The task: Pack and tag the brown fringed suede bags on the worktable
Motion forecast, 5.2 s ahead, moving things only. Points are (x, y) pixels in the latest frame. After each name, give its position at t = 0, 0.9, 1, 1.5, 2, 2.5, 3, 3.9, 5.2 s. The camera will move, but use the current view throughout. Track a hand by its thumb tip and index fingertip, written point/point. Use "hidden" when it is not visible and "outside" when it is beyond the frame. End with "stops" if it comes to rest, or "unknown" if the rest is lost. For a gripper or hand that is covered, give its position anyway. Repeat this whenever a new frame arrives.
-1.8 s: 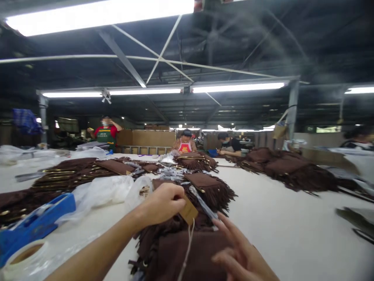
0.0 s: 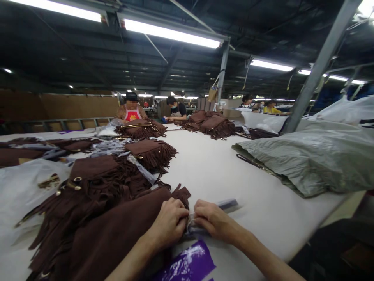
brown fringed suede bag: (123, 238) (124, 236) (124, 235) (124, 232) stops
left hand: (183, 220)/(188, 227) (183, 201)/(178, 198) (180, 202)/(179, 199) (178, 207)/(184, 196) (179, 208)/(184, 198) (183, 207)/(181, 205) (182, 200)/(179, 205) (176, 209)/(180, 209) (185, 206)/(187, 209)
right hand: (196, 219)/(198, 227) (191, 207)/(191, 217) (191, 207)/(192, 217) (186, 204)/(186, 213) (182, 205)/(183, 215) (182, 207)/(184, 217) (181, 209)/(182, 217) (186, 201)/(186, 207) (184, 201)/(185, 206)

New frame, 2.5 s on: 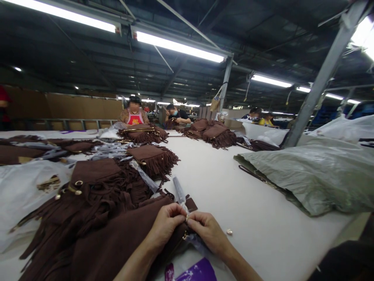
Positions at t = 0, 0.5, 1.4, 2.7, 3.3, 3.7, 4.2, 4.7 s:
left hand: (187, 219)/(185, 218) (186, 211)/(183, 217) (180, 222)/(184, 222) (189, 219)/(191, 222) (190, 218)/(191, 226) (190, 216)/(185, 220) (184, 211)/(182, 213) (203, 220)/(200, 229)
right hand: (186, 220)/(188, 231) (185, 222)/(186, 230) (190, 213)/(190, 220) (189, 213)/(189, 218) (190, 212)/(189, 217) (189, 215)/(188, 215) (198, 229)/(199, 232) (199, 219)/(192, 216)

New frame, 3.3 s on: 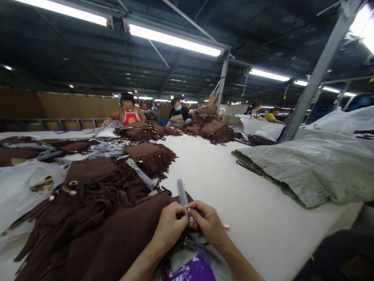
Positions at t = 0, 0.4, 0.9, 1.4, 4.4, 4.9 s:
brown fringed suede bag: (120, 240) (119, 238) (119, 238) (119, 236) hidden (147, 158)
left hand: (187, 215)/(188, 222) (187, 213)/(182, 216) (180, 208)/(179, 210) (199, 216)/(196, 225) unknown
right hand: (187, 209)/(186, 214) (186, 211)/(185, 211) (195, 225)/(196, 228) (195, 215)/(188, 213) unknown

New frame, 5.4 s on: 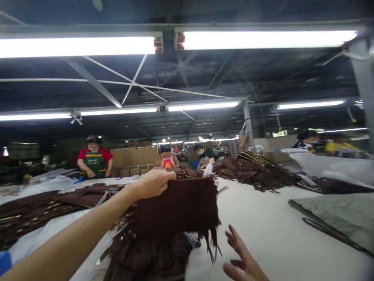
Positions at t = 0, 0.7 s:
brown fringed suede bag: (174, 207) outside
left hand: (166, 185)/(172, 186) outside
right hand: (229, 257)/(229, 229) outside

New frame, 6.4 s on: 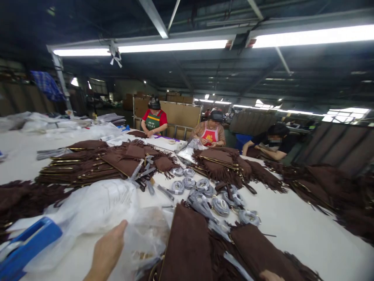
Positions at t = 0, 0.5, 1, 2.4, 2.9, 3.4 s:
clear plastic bag of tags: (143, 242) hidden hidden (102, 231) stops
coiled strap in plastic wrap: (198, 201) (198, 201) (204, 203) (212, 196) (216, 207) hidden
coiled strap in plastic wrap: (234, 198) (234, 198) (230, 193) (240, 205) hidden hidden
left hand: (117, 236)/(128, 228) (171, 192)/(169, 187) (211, 188)/(201, 186) (236, 225)/(240, 219) (215, 200)/(216, 191) unknown

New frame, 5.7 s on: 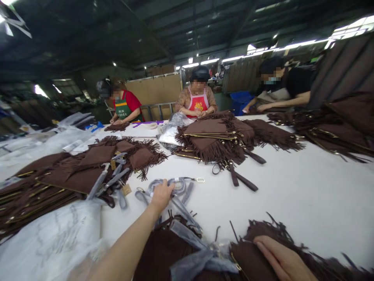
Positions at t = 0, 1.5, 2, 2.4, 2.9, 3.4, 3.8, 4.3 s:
left hand: (167, 193)/(173, 189) outside outside unknown

